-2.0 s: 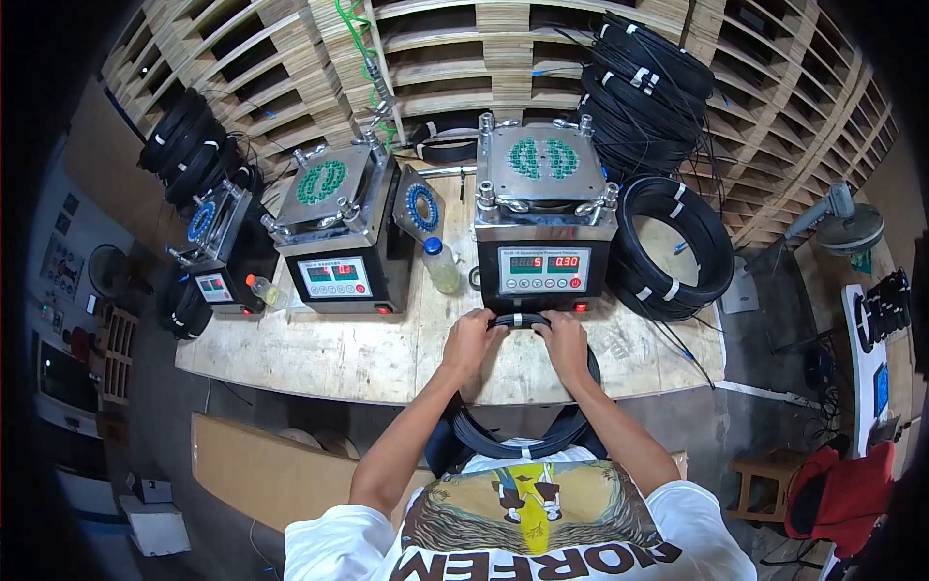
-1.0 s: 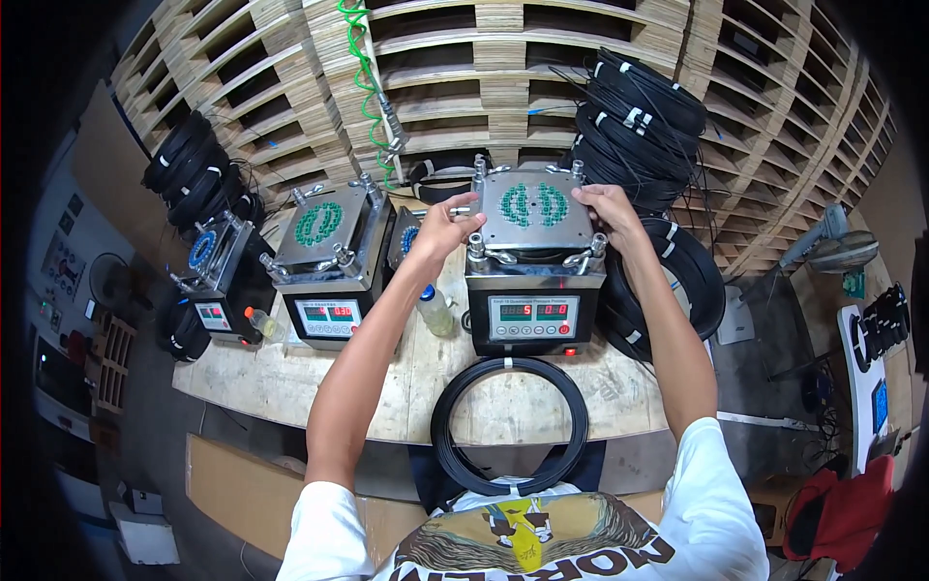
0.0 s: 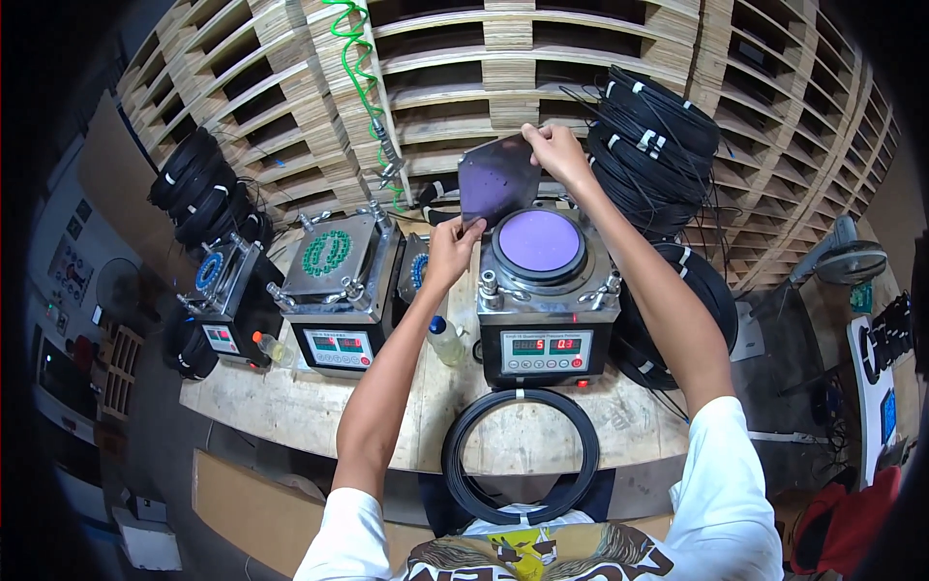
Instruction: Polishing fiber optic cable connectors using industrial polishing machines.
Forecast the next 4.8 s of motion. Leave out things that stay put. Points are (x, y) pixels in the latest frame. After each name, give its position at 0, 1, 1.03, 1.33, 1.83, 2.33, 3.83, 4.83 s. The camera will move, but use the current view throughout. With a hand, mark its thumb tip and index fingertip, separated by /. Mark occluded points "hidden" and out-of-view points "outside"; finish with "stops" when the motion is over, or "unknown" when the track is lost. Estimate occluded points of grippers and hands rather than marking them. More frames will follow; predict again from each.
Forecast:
metal spray gun on green hose: (389, 157) (389, 157) (389, 157) (389, 157) (390, 154) (384, 126) (616, 227) (639, 197)
left hand: (482, 222)/(482, 228) (483, 238)/(487, 224) (483, 239)/(486, 224) (444, 225)/(459, 207) (407, 140)/(404, 123) (376, 85)/(390, 77) (490, 219)/(481, 221) (480, 210)/(460, 200)
right hand: (524, 135)/(530, 154) (545, 165)/(521, 139) (544, 164)/(521, 139) (544, 168)/(525, 143) (550, 163)/(535, 147) (528, 133)/(514, 119) (588, 232)/(581, 217) (614, 208)/(604, 191)

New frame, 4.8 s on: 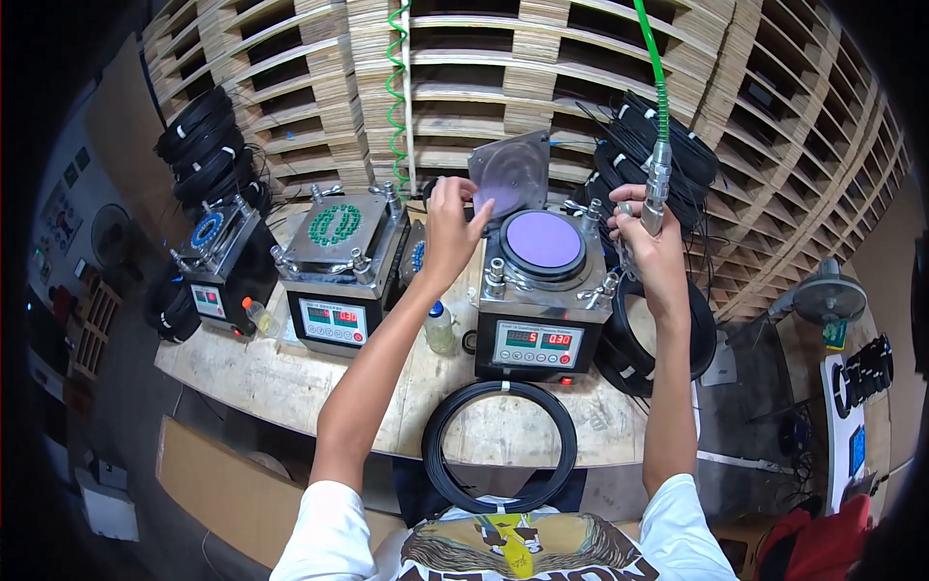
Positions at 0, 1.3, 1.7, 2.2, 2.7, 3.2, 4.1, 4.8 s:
purple polishing disc: (543, 240) (531, 191) (528, 192) (527, 191) (551, 223) (546, 239) stops
metal spray gun on green hose: (652, 203) (640, 212) (631, 199) (649, 187) (652, 220) (671, 227) (449, 122) (413, 123)
left hand: (491, 204)/(474, 192) (514, 208)/(522, 180) (512, 210)/(516, 187) (516, 197)/(516, 186) (529, 234)/(548, 221) (525, 261)/(547, 240) (444, 88)/(434, 84) (418, 106)/(405, 95)
right hand: (621, 215)/(614, 199) (602, 229)/(595, 214) (597, 220)/(591, 209) (603, 198)/(601, 181) (623, 235)/(623, 219) (640, 244)/(644, 225) (606, 234)/(593, 230) (616, 264)/(609, 261)

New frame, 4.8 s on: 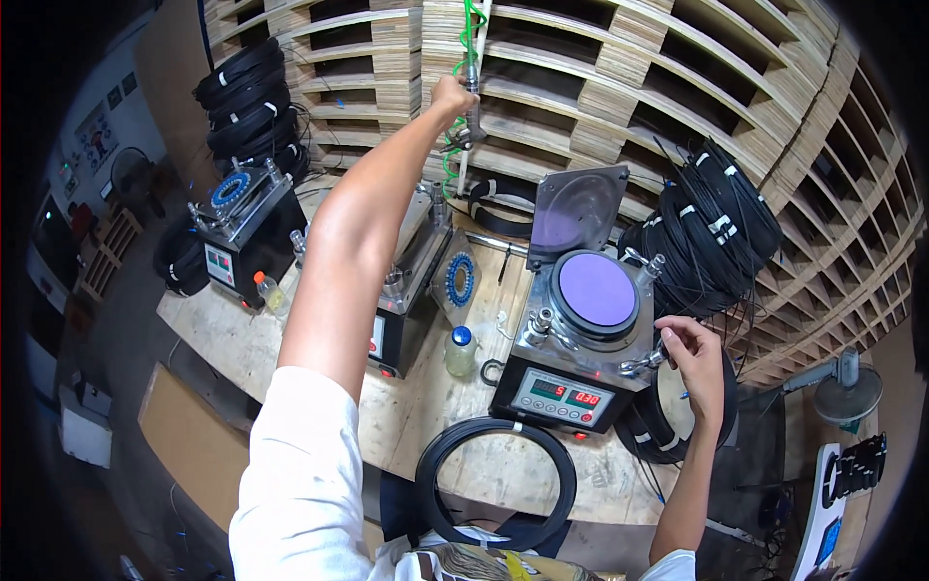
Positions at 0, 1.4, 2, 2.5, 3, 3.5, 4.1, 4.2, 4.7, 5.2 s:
metal spray gun on green hose: (470, 116) (466, 155) stops
plastic bottle with blue cap: (460, 353) (522, 376) (668, 309) (631, 302) (619, 253) (599, 272) (620, 287) (603, 265) (657, 288) (675, 328)
left hand: (480, 99)/(468, 84) (531, 386)/(524, 328) (543, 224)/(518, 209) (538, 238)/(530, 233) (542, 242)/(535, 236) (534, 241)/(530, 234) (539, 239)/(535, 232) (539, 240)/(536, 233) (541, 239)/(539, 231) (649, 300)/(642, 256)
right hand: (665, 330)/(657, 325) (594, 371)/(603, 318) (657, 333)/(669, 263) (659, 321)/(637, 277) (648, 265)/(626, 238) (634, 286)/(603, 252) (654, 298)/(626, 263) (636, 280)/(609, 247) (664, 316)/(662, 275) (661, 339)/(680, 293)

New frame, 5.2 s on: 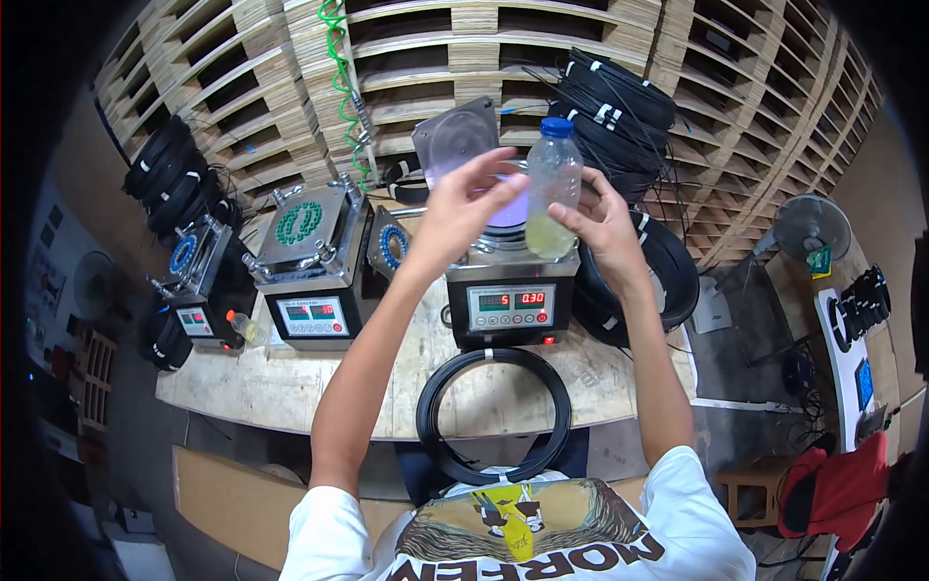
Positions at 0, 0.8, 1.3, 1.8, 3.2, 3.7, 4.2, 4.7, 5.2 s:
metal fixture plate with green sockets: (457, 141) (457, 141) (457, 141) (455, 143) (505, 191) (506, 203) stops
plastic bottle with blue cap: (553, 192) (399, 296) (402, 309) stops
left hand: (522, 180)/(512, 155) (417, 299)/(392, 277) (411, 283)/(382, 257) (440, 179)/(431, 179) (462, 196)/(457, 187) (463, 207)/(453, 193) (431, 243)/(425, 228) (455, 379)/(445, 364) (447, 389)/(434, 369)
right hand: (551, 209)/(563, 172) (573, 209)/(570, 205) (573, 214)/(568, 210) (550, 195)/(546, 198) (542, 184)/(549, 168) (541, 197)/(547, 185) (600, 215)/(604, 207) (522, 373)/(537, 354) (532, 379)/(531, 349)

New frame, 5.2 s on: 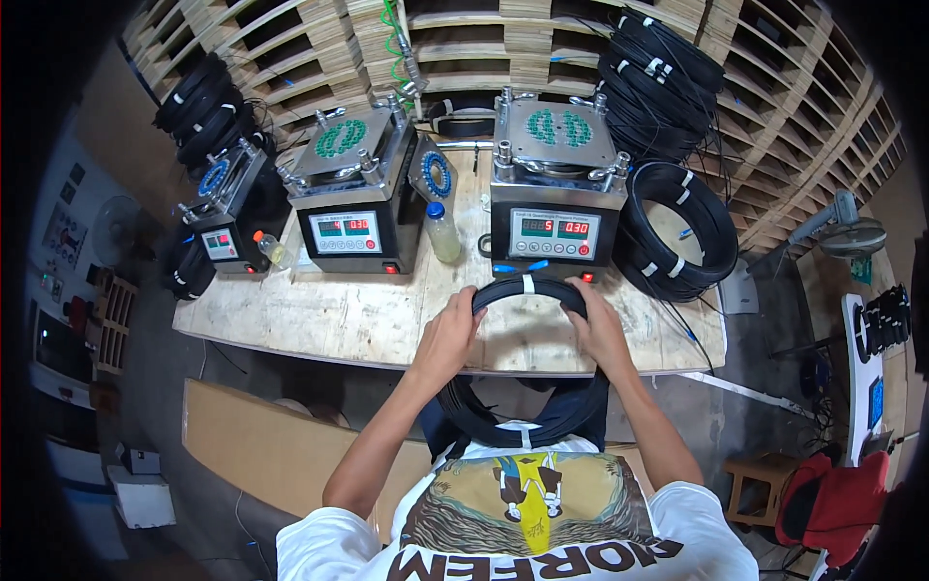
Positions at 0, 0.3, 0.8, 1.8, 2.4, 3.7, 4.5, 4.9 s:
black cable coil with blue connectors: (523, 363) (438, 282) (302, 184) (324, 189) (332, 194) (304, 178) (314, 178) (319, 180)
left hand: (483, 314)/(472, 292) (380, 216)/(363, 180) (278, 129)/(286, 117) (325, 137)/(341, 136) (338, 122)/(348, 127) (309, 110)/(317, 111) (344, 109)/(349, 107) (345, 116)/(349, 113)
right hand: (570, 315)/(574, 283) (499, 195)/(513, 153) (359, 111)/(370, 96) (397, 127)/(410, 127) (397, 109)/(397, 120) (400, 92)/(405, 90) (378, 109)/(386, 103) (380, 116)/(390, 114)

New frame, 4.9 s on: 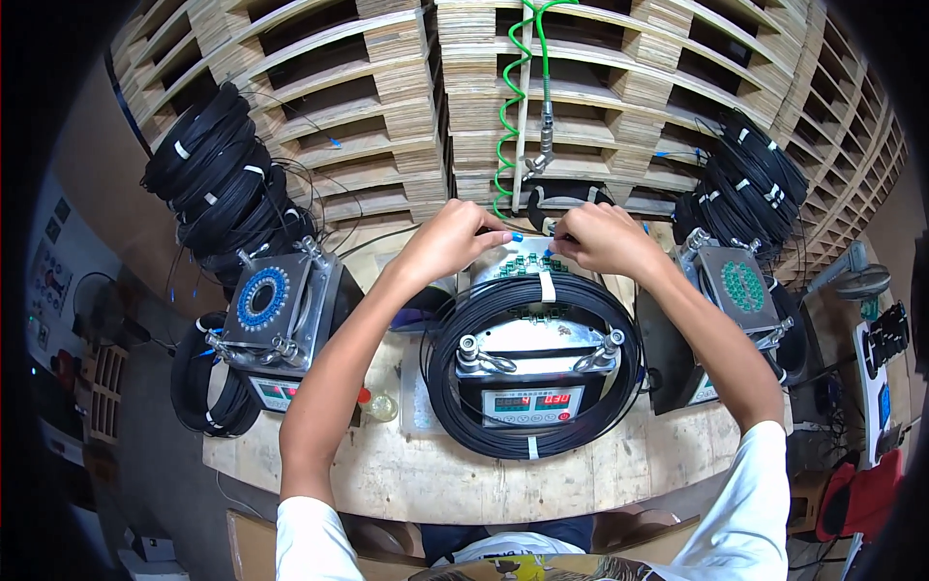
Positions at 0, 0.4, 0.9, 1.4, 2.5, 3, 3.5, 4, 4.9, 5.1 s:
left hand: (507, 239)/(502, 230) (505, 238)/(500, 230) (499, 235)/(493, 225) (501, 242)/(498, 231) (515, 250)/(504, 241) (527, 242)/(530, 241) (519, 257)/(520, 247) (550, 214)/(543, 234) (547, 220)/(551, 235) (543, 220)/(551, 235)
right hand: (561, 248)/(569, 244) (559, 251)/(560, 242) (551, 249)/(543, 243) (554, 264)/(554, 246) (556, 261)/(549, 244) (557, 258)/(549, 243) (557, 261)/(550, 245) (575, 203)/(568, 208) (588, 202)/(589, 216) (597, 210)/(588, 207)

